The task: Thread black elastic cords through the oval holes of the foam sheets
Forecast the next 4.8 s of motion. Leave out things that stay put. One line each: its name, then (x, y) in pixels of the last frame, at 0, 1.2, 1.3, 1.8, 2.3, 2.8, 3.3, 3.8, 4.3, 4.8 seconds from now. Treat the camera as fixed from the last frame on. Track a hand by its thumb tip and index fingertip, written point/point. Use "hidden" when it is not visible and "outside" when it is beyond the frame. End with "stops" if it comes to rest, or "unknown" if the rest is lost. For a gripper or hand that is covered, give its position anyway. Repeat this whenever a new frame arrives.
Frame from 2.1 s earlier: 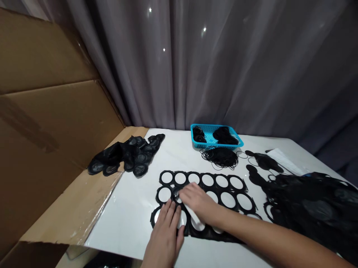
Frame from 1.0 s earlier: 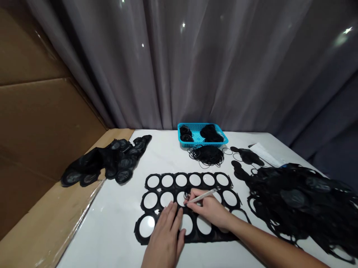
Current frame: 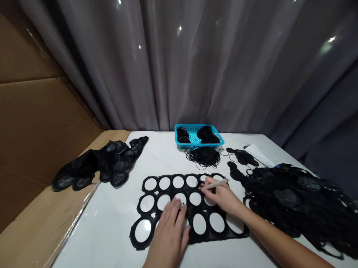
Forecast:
white tweezers: (215, 184) (211, 216) (208, 222) (255, 168) (264, 189) (252, 190) (243, 226) (240, 242) (241, 228) (240, 234)
bunch of thin black elastic loops: (202, 187) (195, 199) (193, 199) (231, 169) (246, 187) (232, 193) (222, 220) (222, 219) stops
left hand: (186, 224)/(187, 206) (189, 232)/(199, 208) (188, 232)/(199, 209) (186, 225)/(191, 205) (149, 178)/(150, 183) (195, 235)/(197, 220) (208, 260)/(218, 234) (204, 261)/(218, 236) stops
right hand: (203, 187)/(208, 192) (198, 211)/(200, 217) (199, 211)/(196, 211) (232, 165)/(240, 172) (249, 184)/(252, 182) (234, 189)/(239, 190) (223, 226)/(227, 233) (224, 236)/(223, 243) (223, 228)/(227, 236) (223, 231)/(226, 239)

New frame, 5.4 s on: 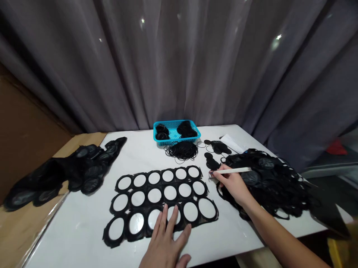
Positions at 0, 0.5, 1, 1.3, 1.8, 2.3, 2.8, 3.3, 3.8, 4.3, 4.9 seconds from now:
white tweezers: (232, 170) (234, 179) (213, 182) (203, 186) (203, 202) (202, 203) (192, 219) (192, 227) (194, 171) (169, 218) (172, 267)
bunch of thin black elastic loops: (213, 176) (214, 184) (200, 194) (188, 191) (180, 216) (181, 216) (177, 212) (177, 213) (183, 177) (155, 224) (153, 230)
left hand: (178, 246)/(191, 225) (192, 249)/(201, 227) (172, 230)/(177, 218) (167, 247)/(172, 232) (177, 213)/(178, 201) (165, 215)/(169, 207) (171, 254)/(174, 232) (168, 253)/(175, 232) (167, 258)/(173, 234) (156, 266)/(156, 240) (155, 266)/(157, 241)
right hand: (212, 170)/(219, 176) (214, 182)/(222, 188) (200, 186)/(200, 187) (187, 194)/(196, 198) (182, 214)/(192, 215) (187, 210)/(193, 208) (179, 226)/(181, 233) (179, 232)/(179, 238) (183, 174)/(188, 178) (157, 233)/(163, 236) (160, 252)/(155, 253)

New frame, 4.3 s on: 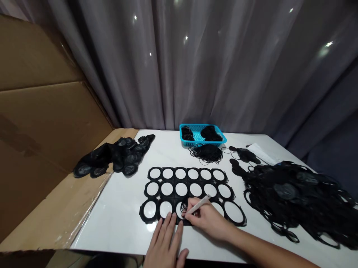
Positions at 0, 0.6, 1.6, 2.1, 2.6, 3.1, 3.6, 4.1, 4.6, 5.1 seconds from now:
white tweezers: (197, 205) (199, 248) (182, 196) (179, 218) (185, 170) (163, 206) (162, 226) (176, 174) (205, 187) (219, 188)
bunch of thin black elastic loops: (184, 208) (182, 214) (168, 204) (165, 212) (180, 164) (148, 211) (147, 213) (167, 179) (188, 207) (194, 200)
left hand: (183, 244)/(184, 222) (181, 245)/(184, 224) (150, 237)/(159, 220) (158, 241)/(163, 224) (158, 243)/(165, 225) (149, 243)/(149, 224) (147, 244)/(149, 225) (147, 240)/(148, 224) (189, 216)/(189, 182) (190, 194)/(186, 176)
right hand: (186, 215)/(192, 219) (188, 233)/(183, 233) (169, 210)/(175, 209) (170, 220)/(172, 225) (180, 169)/(181, 173) (152, 218)/(156, 220) (150, 230)/(151, 235) (168, 183)/(173, 183) (190, 203)/(198, 202) (204, 198)/(208, 199)

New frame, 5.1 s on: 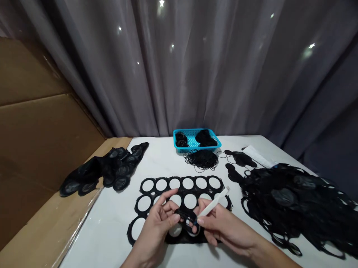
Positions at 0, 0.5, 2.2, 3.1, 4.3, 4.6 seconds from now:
white tweezers: (213, 205) (223, 220) (178, 127) (231, 175) (234, 163) (223, 170)
bunch of thin black elastic loops: (187, 219) (193, 229) (181, 141) stops
bunch of thin black elastic loops: hidden hidden hidden hidden (225, 165) (210, 172)
left hand: (182, 213)/(179, 191) (183, 218)/(181, 197) (126, 197)/(130, 194) (198, 205)/(206, 193) (214, 208)/(217, 191) (202, 205)/(203, 188)
right hand: (197, 218)/(202, 216) (214, 252)/(215, 241) (172, 133)/(174, 130) (217, 178)/(221, 181) (231, 165)/(229, 166) (213, 174)/(216, 177)

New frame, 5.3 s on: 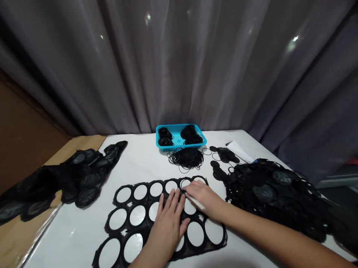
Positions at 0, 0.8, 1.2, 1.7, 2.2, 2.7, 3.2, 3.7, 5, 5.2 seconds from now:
white tweezers: (195, 201) (182, 184) (181, 195) (187, 162) (165, 189) (167, 194) (175, 160) (167, 155) (151, 178) (157, 157)
bunch of thin black elastic loops: (185, 186) (170, 189) (170, 189) (177, 171) (153, 194) (152, 194) (168, 165) (157, 168) (143, 180) (149, 163)
left hand: (184, 215)/(186, 195) (171, 217)/(171, 199) (170, 218)/(171, 199) (166, 219)/(166, 199) (157, 222)/(157, 203) (156, 224)/(157, 203) (155, 224)/(155, 204) (146, 228)/(144, 206) (138, 227)/(138, 209) (138, 228)/(138, 209)
right hand: (188, 195)/(187, 195) (172, 192)/(174, 196) (171, 198)/(170, 200) (177, 165)/(180, 169) (156, 197)/(159, 200) (157, 200)/(161, 203) (168, 162)/(168, 166) (158, 162)/(161, 164) (148, 177)/(148, 182) (149, 162)/(152, 165)

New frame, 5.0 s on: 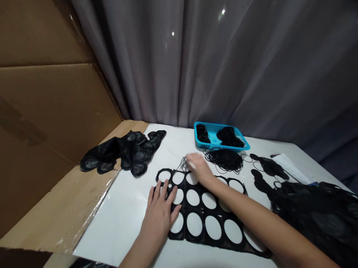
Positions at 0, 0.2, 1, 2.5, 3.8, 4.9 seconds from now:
white tweezers: (191, 165) (199, 147) (174, 170) (172, 189) (190, 189) (216, 166)
bunch of thin black elastic loops: (183, 164) (190, 150) (164, 176) (161, 195) (175, 193) (199, 172)
left hand: (176, 203)/(177, 188) (176, 203)/(177, 188) (166, 199)/(163, 185) (163, 224)/(162, 208) (179, 227)/(178, 208) (180, 222)/(183, 205)
right hand: (189, 163)/(188, 167) (190, 149)/(193, 153) (164, 180)/(169, 180) (162, 202)/(168, 201) (178, 200)/(184, 200) (202, 171)/(206, 174)

